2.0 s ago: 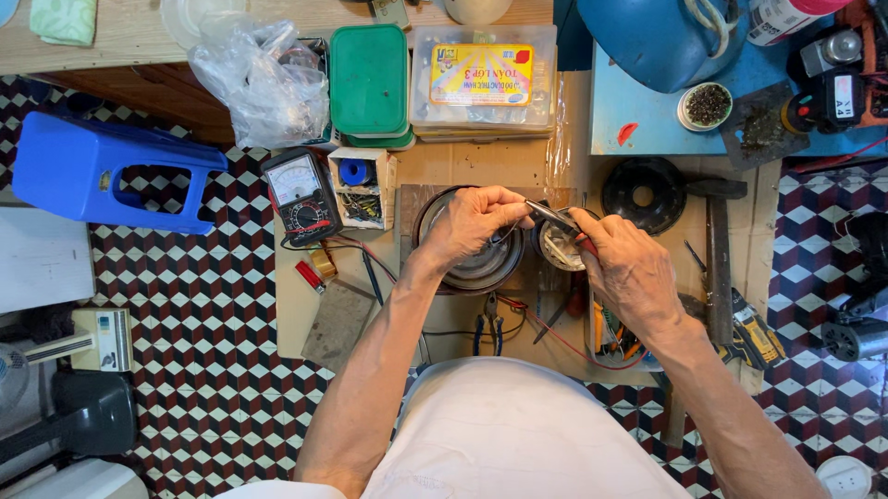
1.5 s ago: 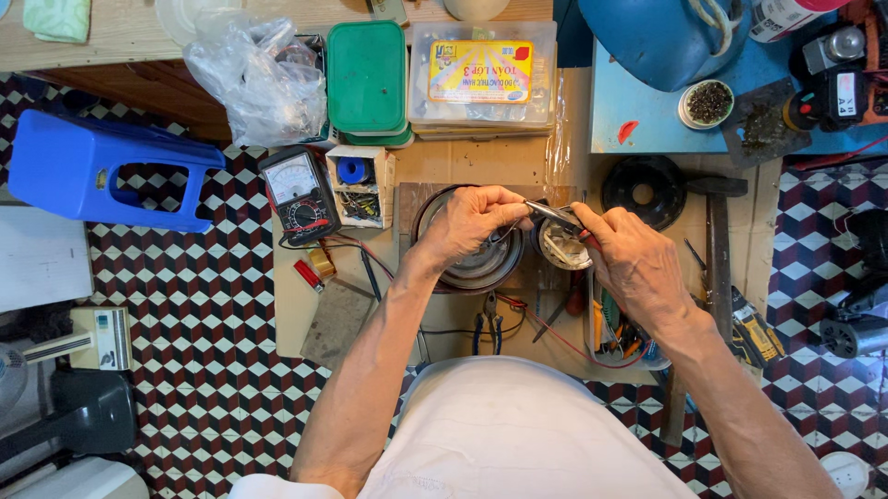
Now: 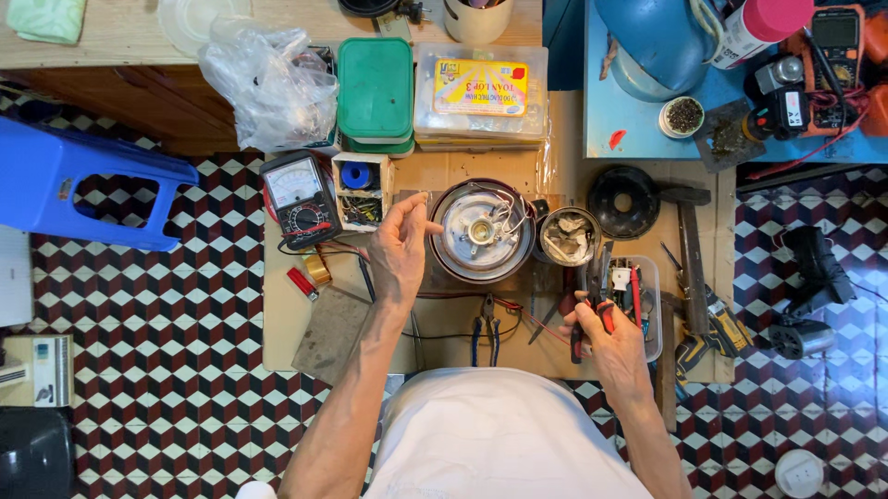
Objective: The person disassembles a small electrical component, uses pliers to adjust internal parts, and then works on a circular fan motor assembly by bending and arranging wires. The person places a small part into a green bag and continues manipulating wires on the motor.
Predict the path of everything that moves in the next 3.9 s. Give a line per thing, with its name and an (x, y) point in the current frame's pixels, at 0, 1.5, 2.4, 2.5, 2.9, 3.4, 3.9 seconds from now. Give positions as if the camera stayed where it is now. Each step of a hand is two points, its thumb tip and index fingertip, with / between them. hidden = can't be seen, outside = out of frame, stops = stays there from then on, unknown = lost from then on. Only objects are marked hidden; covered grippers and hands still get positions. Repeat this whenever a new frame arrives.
red and black needle-nose pliers: (594, 298) (571, 302) stops
left hand: (421, 211)/(425, 198) (460, 245)/(454, 238) (492, 246)/(489, 230) (498, 256)/(498, 244) (505, 244)/(504, 232) stops
right hand: (583, 306)/(576, 299) (561, 306)/(550, 297) (564, 305)/(554, 302) stops

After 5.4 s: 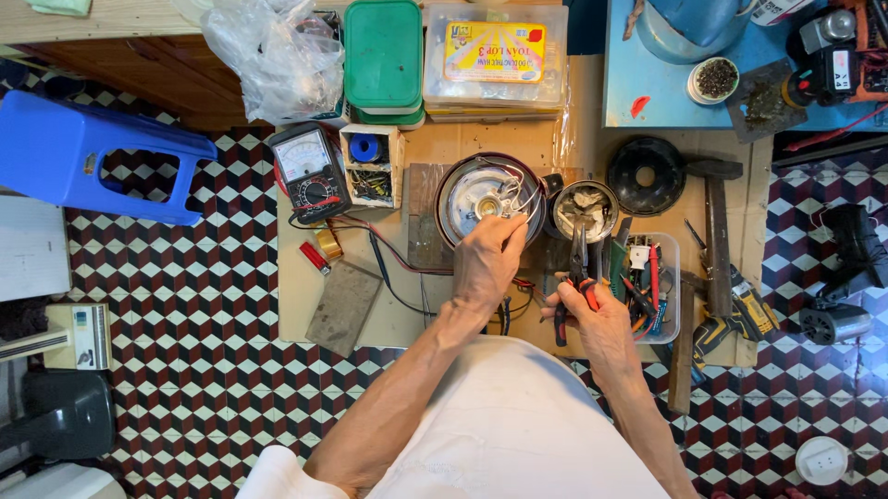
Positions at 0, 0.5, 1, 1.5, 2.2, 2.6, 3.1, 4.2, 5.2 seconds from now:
red and black needle-nose pliers: (579, 280) (579, 280) (580, 280) (582, 281) (575, 225) (569, 224) (570, 229) (553, 241) (551, 238)
left hand: (523, 229)/(524, 216) (521, 228)/(520, 212) (500, 208)/(504, 195) (503, 188)/(497, 187) (529, 174)/(527, 165) (539, 178)/(536, 170) (544, 182)/(539, 170) (534, 185)/(538, 176) (533, 186)/(540, 173)
right hand: (566, 286)/(558, 284) (566, 287)/(558, 287) (569, 287)/(560, 289) (571, 288)/(562, 286) (566, 226)/(553, 227) (558, 229)/(548, 226) (562, 235)/(551, 229) (555, 243)/(528, 254) (552, 244)/(528, 257)

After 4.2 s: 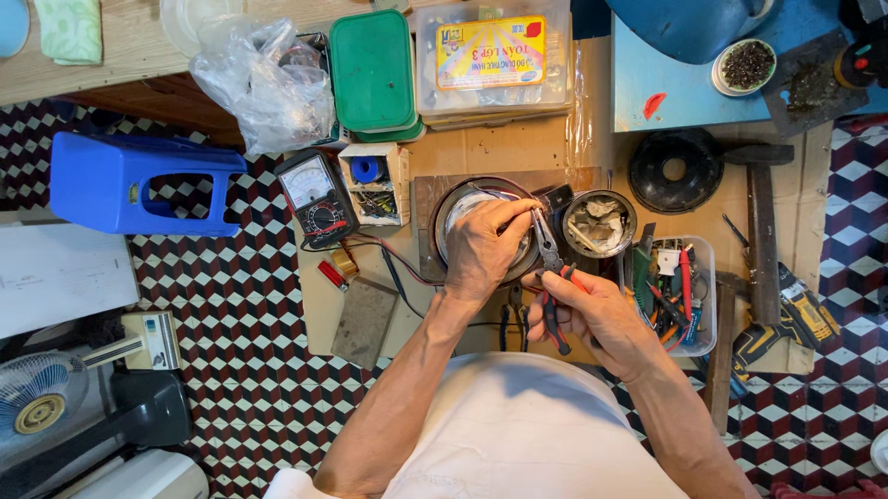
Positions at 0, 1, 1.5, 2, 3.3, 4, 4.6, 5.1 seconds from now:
red and black needle-nose pliers: (554, 270) (551, 269) (550, 269) (547, 270) (538, 273) (535, 268) stops
left hand: (529, 214)/(534, 203) (527, 216)/(534, 201) (531, 216)/(530, 208) (530, 217)/(529, 208) (529, 212)/(522, 210) (519, 211)/(516, 207) stops
right hand: (554, 275)/(529, 283) (551, 277)/(527, 288) (551, 274)/(526, 289) (548, 276)/(525, 290) (540, 275)/(511, 289) (535, 270)/(508, 285) stops

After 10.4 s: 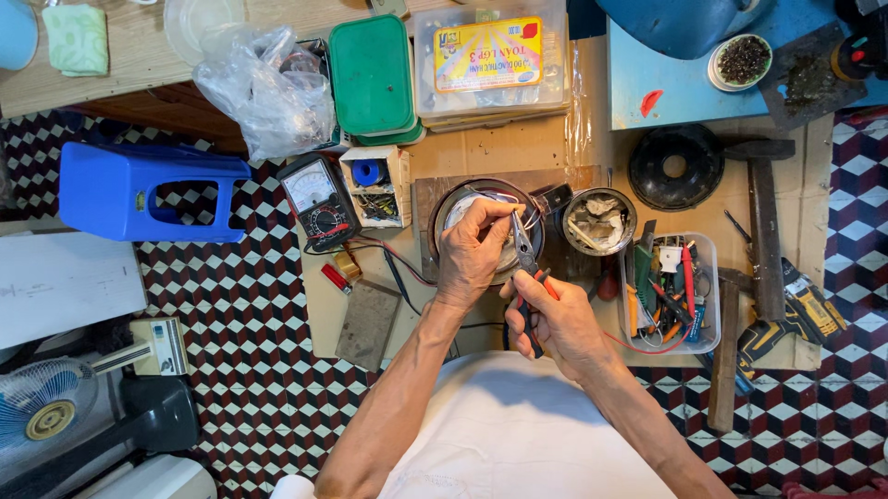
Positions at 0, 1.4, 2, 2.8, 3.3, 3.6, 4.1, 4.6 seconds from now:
round metal motor assembly with white wires: (486, 233) (487, 241) (480, 241) (493, 217) (480, 218) (469, 213) (483, 226) (485, 228)
left hand: (510, 217)/(513, 212) (479, 205)/(479, 207) (483, 245)/(456, 215) (500, 226)/(492, 200) (492, 233)/(483, 198) (479, 227)/(472, 190) (496, 241)/(489, 210) (496, 242)/(489, 211)
right hand: (525, 274)/(508, 294) (541, 235)/(542, 223) (509, 212)/(510, 202) (524, 198)/(519, 185) (512, 202)/(511, 189) (508, 193)/(511, 184) (522, 218)/(523, 207) (520, 222)/(523, 210)

